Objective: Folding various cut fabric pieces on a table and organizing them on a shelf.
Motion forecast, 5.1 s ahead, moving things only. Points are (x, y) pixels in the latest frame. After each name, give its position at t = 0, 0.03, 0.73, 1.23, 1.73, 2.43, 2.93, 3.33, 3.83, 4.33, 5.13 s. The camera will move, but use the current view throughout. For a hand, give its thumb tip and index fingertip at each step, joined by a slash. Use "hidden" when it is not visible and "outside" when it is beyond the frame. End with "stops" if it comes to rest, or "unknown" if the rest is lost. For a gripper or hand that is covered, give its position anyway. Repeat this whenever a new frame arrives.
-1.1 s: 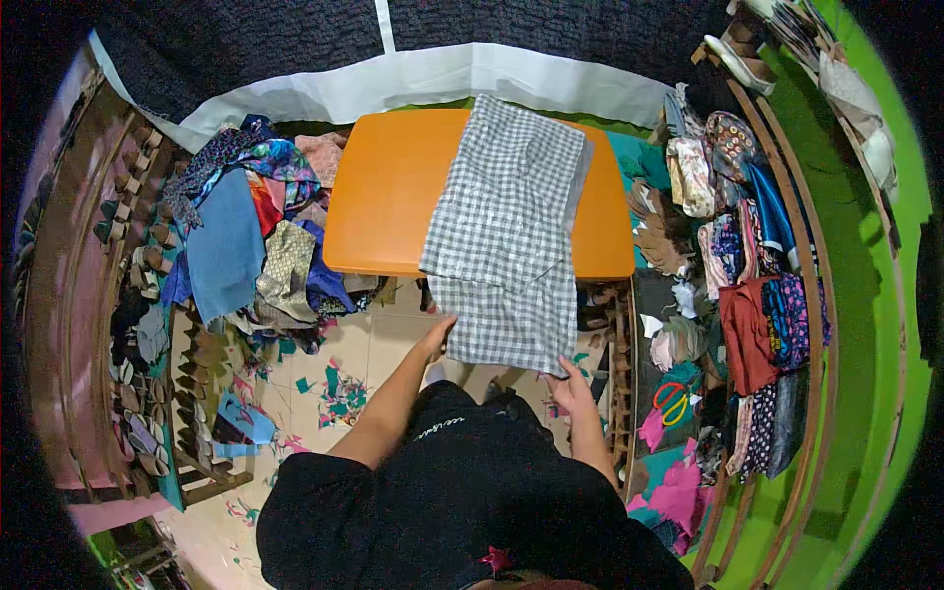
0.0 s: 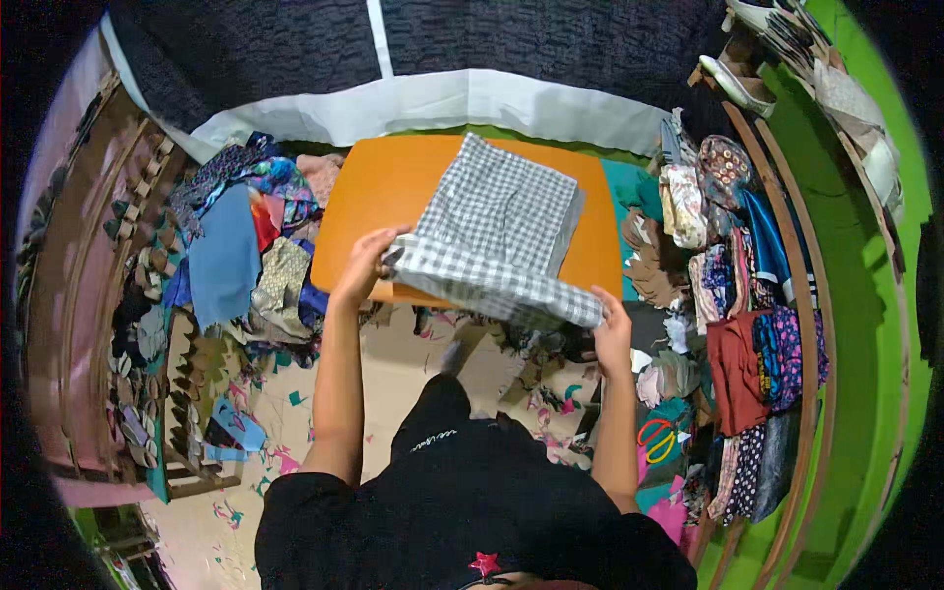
gray and white checkered fabric: (497, 236) (500, 231) (503, 213) (503, 209) (500, 215) (505, 203) (505, 199) (518, 199) (546, 220) (547, 235) (683, 489)
left hand: (391, 235)/(404, 233) (396, 226)/(409, 224) (470, 151)/(470, 153) (475, 237)/(476, 212) (432, 247)/(416, 229) (432, 179)/(442, 188) (466, 210)/(467, 217) (489, 205)/(490, 196) (535, 234)/(537, 222) (531, 220)/(532, 226) (709, 446)/(704, 454)
right hand: (595, 321)/(595, 288) (593, 310)/(595, 280) (567, 199)/(582, 198) (524, 242)/(542, 225) (493, 284)/(510, 253) (530, 219)/(535, 218) (539, 176)/(540, 169) (502, 217)/(508, 205) (562, 237)/(568, 243) (553, 260)/(568, 266) (668, 521)/(672, 514)

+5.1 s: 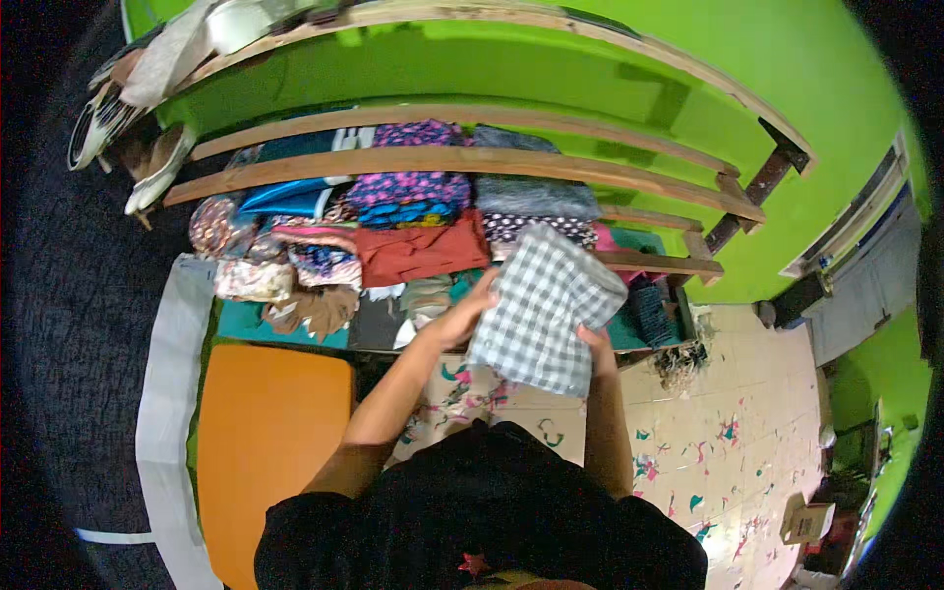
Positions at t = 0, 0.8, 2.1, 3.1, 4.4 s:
gray and white checkered fabric: (543, 313) (588, 273) (538, 182) (529, 178) (517, 185)
left hand: (494, 295)/(505, 290) (542, 212)/(536, 184) (479, 167)/(479, 161) (509, 175)/(512, 152) (403, 404)/(401, 394)
right hand: (577, 328)/(574, 309) (625, 265)/(604, 262) (550, 172)/(544, 172) (538, 173)/(537, 157) (475, 382)/(472, 384)

